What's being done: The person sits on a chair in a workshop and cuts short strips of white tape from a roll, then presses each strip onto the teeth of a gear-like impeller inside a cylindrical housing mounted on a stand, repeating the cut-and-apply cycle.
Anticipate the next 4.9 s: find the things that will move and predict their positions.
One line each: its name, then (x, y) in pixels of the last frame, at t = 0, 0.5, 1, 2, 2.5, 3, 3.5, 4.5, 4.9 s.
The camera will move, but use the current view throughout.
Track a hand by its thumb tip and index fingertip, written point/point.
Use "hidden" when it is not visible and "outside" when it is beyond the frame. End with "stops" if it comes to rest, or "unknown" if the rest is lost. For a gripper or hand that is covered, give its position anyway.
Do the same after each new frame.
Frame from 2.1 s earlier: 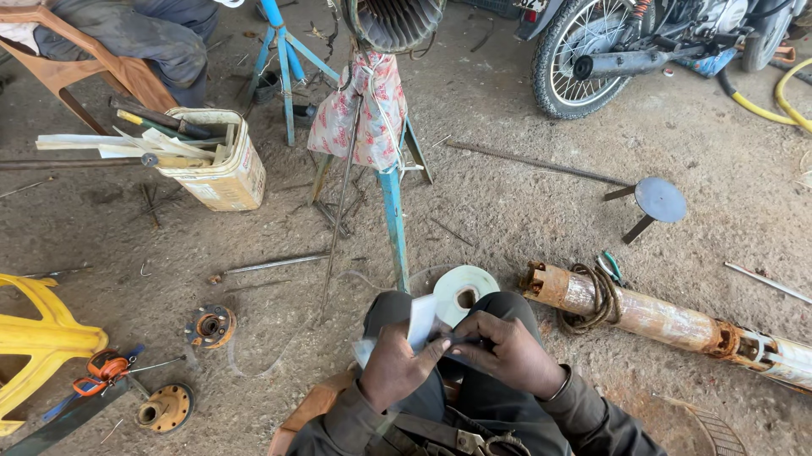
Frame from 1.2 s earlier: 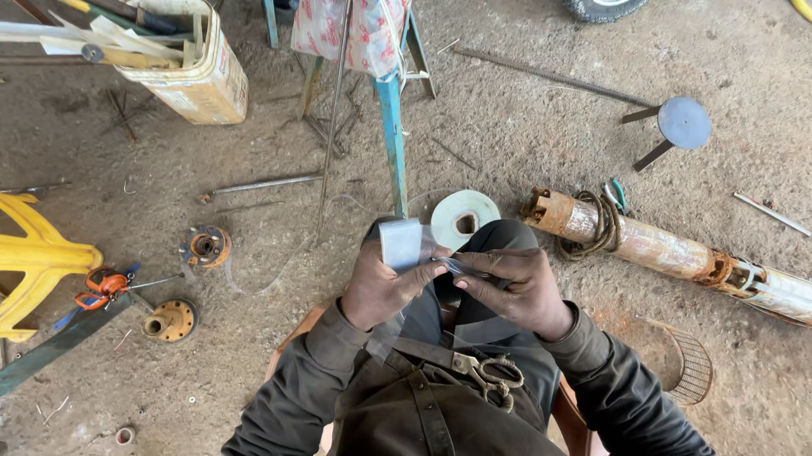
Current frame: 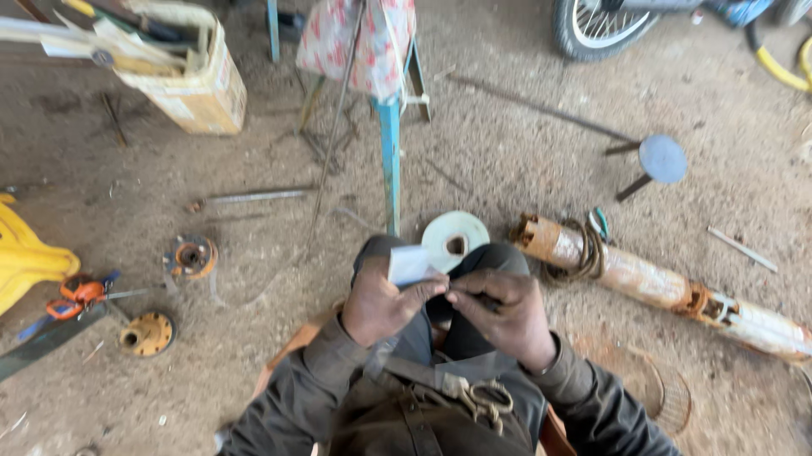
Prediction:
bunch of white plastic strips: (407, 270) (402, 253) (382, 241) (385, 256) (380, 246) (378, 246) (379, 247) (375, 245) (372, 248)
translucent plastic strip: (457, 294) (456, 282) (487, 221) outside outside outside outside outside outside
left hand: (443, 286)/(440, 277) (441, 271)/(442, 260) (407, 223)/(413, 223) (410, 241)/(413, 250) (403, 240)/(406, 246) (399, 239)/(402, 244) (399, 241)/(400, 245) (394, 239)/(397, 244) (392, 240)/(394, 248)
right hand: (451, 298)/(454, 286) (463, 300)/(460, 280) (481, 224)/(472, 208) outside outside outside outside outside outside

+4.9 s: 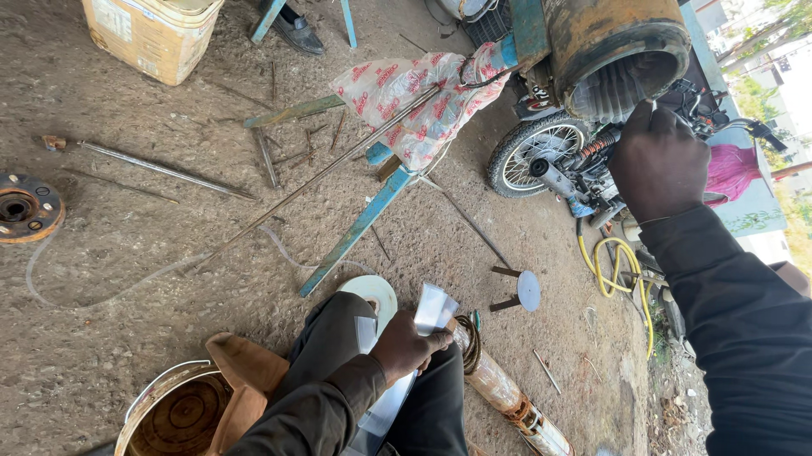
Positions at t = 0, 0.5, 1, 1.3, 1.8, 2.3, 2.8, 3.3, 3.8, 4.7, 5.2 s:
translucent plastic strip: (651, 101) (642, 96) (633, 87) (627, 103) (633, 91) (630, 89) (632, 99) (630, 108) (635, 117) (643, 106) (642, 123)
right hand: (642, 130)/(650, 125) (638, 128)/(645, 130) (636, 126)/(644, 114) (623, 133)/(646, 123) (628, 131)/(641, 116) (625, 131)/(636, 106) (632, 135)/(639, 120) (636, 143)/(641, 141) (641, 155)/(646, 153) (637, 137)/(640, 139) (639, 169)/(641, 154)

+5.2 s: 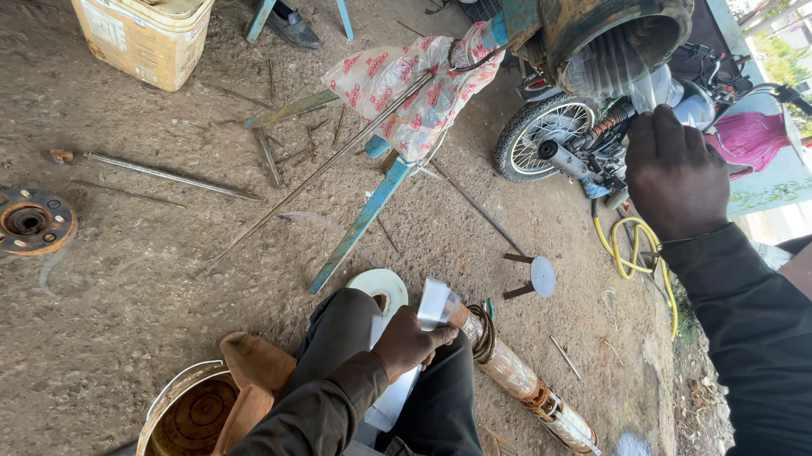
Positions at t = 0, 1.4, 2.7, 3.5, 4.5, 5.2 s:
translucent plastic strip: (647, 89) (631, 82) (602, 89) (611, 82) (604, 79) hidden
right hand: (645, 140)/(646, 123) (620, 133)/(658, 84) (614, 118)/(622, 104) (629, 109)/(631, 95) (619, 92)/(623, 84) (537, 103)/(590, 33)

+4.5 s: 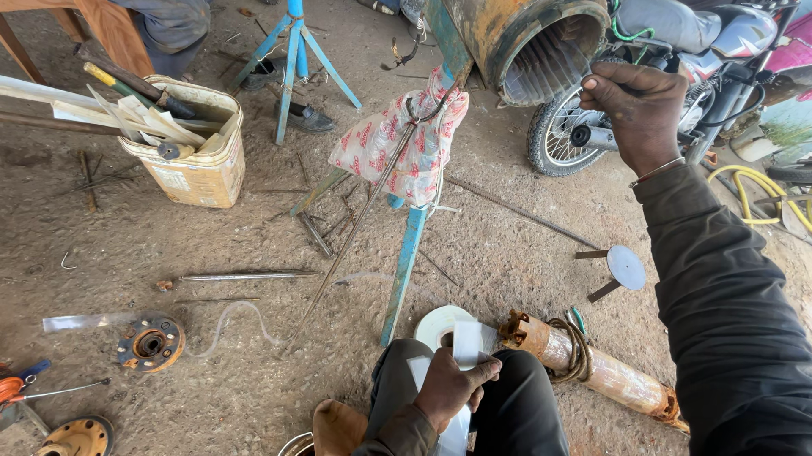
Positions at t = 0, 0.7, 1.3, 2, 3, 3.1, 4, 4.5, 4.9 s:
bunch of white plastic strips: (464, 365) (460, 365) (463, 365) (456, 349) (394, 34) (397, 35) (384, 46) (378, 51) (398, 27)
cylindrical metal motor housing: (527, 33) (529, 31) (529, 43) (516, 11) (543, 6) (538, 10) (517, 17) (535, 8) (538, 4)
left hand: (496, 363)/(494, 370) (493, 360)/(493, 366) (498, 357)/(495, 363) (487, 352)/(485, 362) outside/(417, 7) outside/(422, 4) unknown
right hand: (589, 74)/(590, 65) (512, 114)/(528, 38) (516, 110)/(535, 36) (579, 80)/(648, 24) (623, 35)/(606, 40) (622, 37)/(603, 38) (649, 23)/(636, 48) (581, 81)/(595, 52) (581, 65)/(571, 61)

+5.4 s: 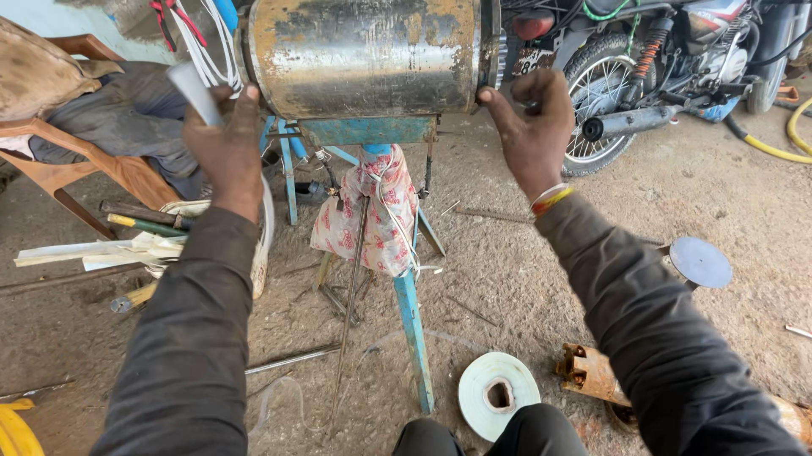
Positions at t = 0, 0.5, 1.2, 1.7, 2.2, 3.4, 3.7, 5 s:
bunch of white plastic strips: (222, 133) (248, 147) (270, 156) (251, 163) (231, 171) outside (325, 284) hidden
cylindrical metal motor housing: (370, 53) (371, 52) (367, 59) (371, 72) (375, 85) (397, 133) (397, 133) (387, 138)
left hand: (252, 74)/(240, 86) (261, 94)/(259, 93) (264, 84)/(275, 97) unknown
right hand: (480, 93)/(503, 87) (486, 103)/(491, 89) (479, 94)/(476, 102) unknown

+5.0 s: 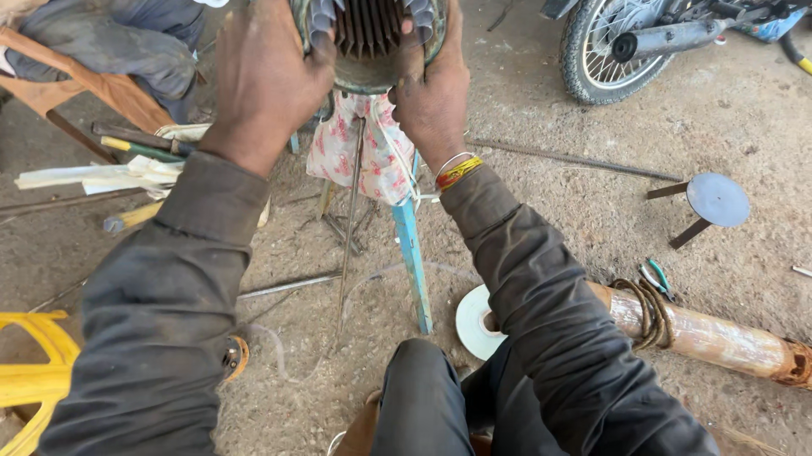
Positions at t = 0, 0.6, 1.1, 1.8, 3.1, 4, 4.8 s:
bunch of white plastic strips: hidden (421, 365) (441, 429) (419, 439) (401, 434) (419, 402) (401, 391)
cylindrical metal motor housing: (370, 32) (360, 63) (349, 96) stops
translucent plastic strip: hidden hidden hidden outside outside outside (434, 189)
left hand: (325, 35)/outside (433, 363)/(451, 351) (477, 445)/(479, 434) (462, 454)/(462, 432) (438, 443)/(446, 434) (454, 407)/(458, 407) (416, 350)/(427, 343)
right hand: (401, 15)/outside (458, 345)/(447, 325) (486, 393)/(470, 383) (492, 431)/(485, 389) outside outside (389, 110)/(373, 80)

